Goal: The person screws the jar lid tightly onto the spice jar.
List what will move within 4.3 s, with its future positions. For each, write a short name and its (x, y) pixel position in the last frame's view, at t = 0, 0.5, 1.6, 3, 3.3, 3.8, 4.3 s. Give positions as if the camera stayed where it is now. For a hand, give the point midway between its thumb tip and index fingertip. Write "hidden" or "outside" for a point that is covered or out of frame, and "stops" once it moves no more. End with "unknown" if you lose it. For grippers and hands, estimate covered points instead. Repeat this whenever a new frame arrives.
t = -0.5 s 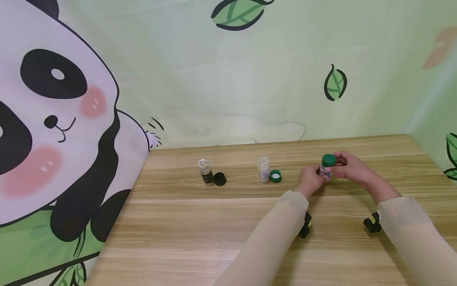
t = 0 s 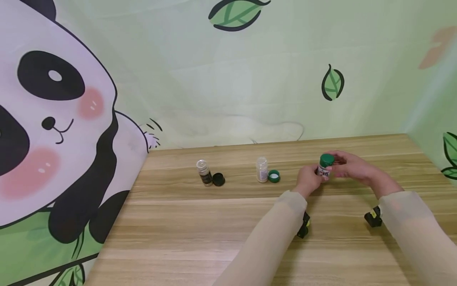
left hand: (316, 172) (316, 171) (316, 171) (309, 164) (304, 164) (301, 172) (290, 191)
right hand: (315, 160) (315, 161) (315, 161) (326, 161) (330, 160) (328, 170) (313, 185)

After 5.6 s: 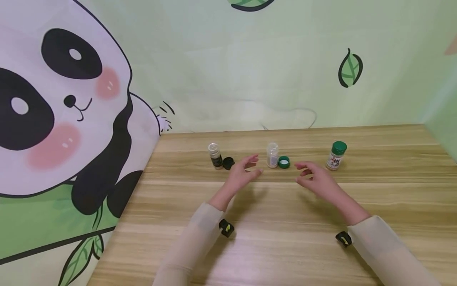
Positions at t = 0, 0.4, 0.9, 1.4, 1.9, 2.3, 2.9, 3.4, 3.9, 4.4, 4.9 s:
green jar lid: (283, 162) (283, 162) (283, 162) (283, 162) (284, 161) (284, 161) (287, 157) (284, 151) (284, 147) (280, 143) (275, 143)
left hand: (255, 161) (259, 155) (264, 152) (267, 151) (268, 154) stops
right hand: (287, 169) (283, 163) (281, 159) (278, 158) (277, 160) (278, 160) (279, 156) (277, 150) (276, 147) (270, 144) (266, 143)

